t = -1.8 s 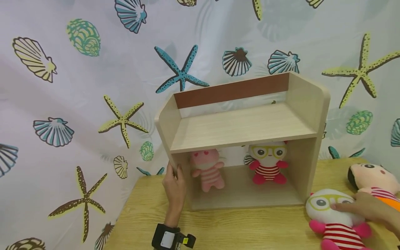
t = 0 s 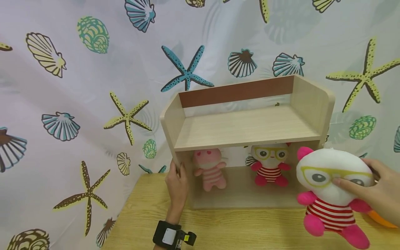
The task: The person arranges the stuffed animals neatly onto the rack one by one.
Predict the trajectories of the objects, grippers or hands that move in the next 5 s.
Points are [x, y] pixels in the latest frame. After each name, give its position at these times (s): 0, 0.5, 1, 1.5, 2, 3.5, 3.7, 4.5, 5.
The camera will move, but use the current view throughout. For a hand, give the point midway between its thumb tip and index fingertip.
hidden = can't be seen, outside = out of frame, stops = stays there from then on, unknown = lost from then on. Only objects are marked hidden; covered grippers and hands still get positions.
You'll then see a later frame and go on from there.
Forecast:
panda plush with yellow glasses: [333, 199] [317, 182] [298, 168] [280, 153] [263, 139] [229, 115] [228, 114] [220, 107] [214, 104]
right hand: [339, 167] [323, 153] [305, 141] [287, 128] [271, 116] [238, 94] [236, 93] [228, 88] [222, 85]

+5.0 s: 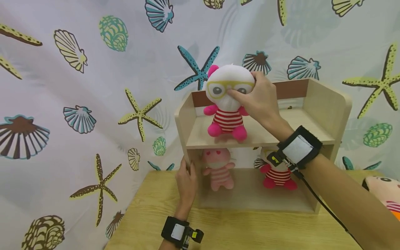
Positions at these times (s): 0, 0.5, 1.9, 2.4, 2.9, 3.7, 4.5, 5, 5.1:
panda plush with yellow glasses: [229, 103] [223, 102] [212, 100] [209, 100] [211, 100] [216, 98] stops
right hand: [238, 85] [231, 85] [216, 84] [213, 84] [216, 83] [230, 85] [236, 90] [246, 98] [248, 100]

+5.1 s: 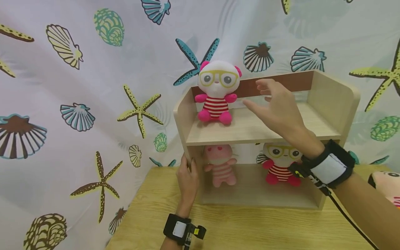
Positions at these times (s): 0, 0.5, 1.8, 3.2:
right hand: [249, 95] [271, 100] [327, 114] [360, 130]

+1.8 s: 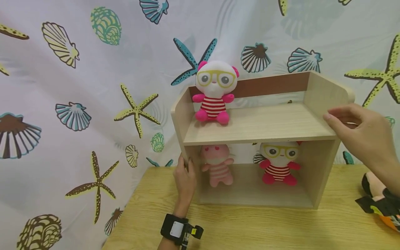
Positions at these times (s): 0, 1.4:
right hand: [323, 115] [354, 130]

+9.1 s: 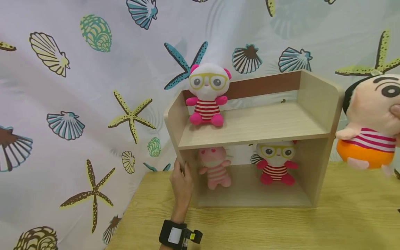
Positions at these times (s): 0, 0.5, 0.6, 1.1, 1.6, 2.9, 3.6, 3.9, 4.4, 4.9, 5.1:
Shin-chan boy plush with orange shorts: hidden hidden hidden [345, 112] [328, 110] [295, 92] [288, 88] [287, 85] [283, 86] stops

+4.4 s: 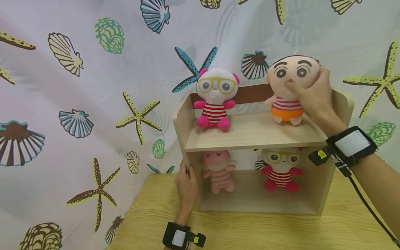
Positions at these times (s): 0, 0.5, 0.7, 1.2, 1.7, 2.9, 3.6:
right hand: [296, 75] [294, 76] [294, 76] [297, 74] [298, 71] [298, 115] [301, 147]

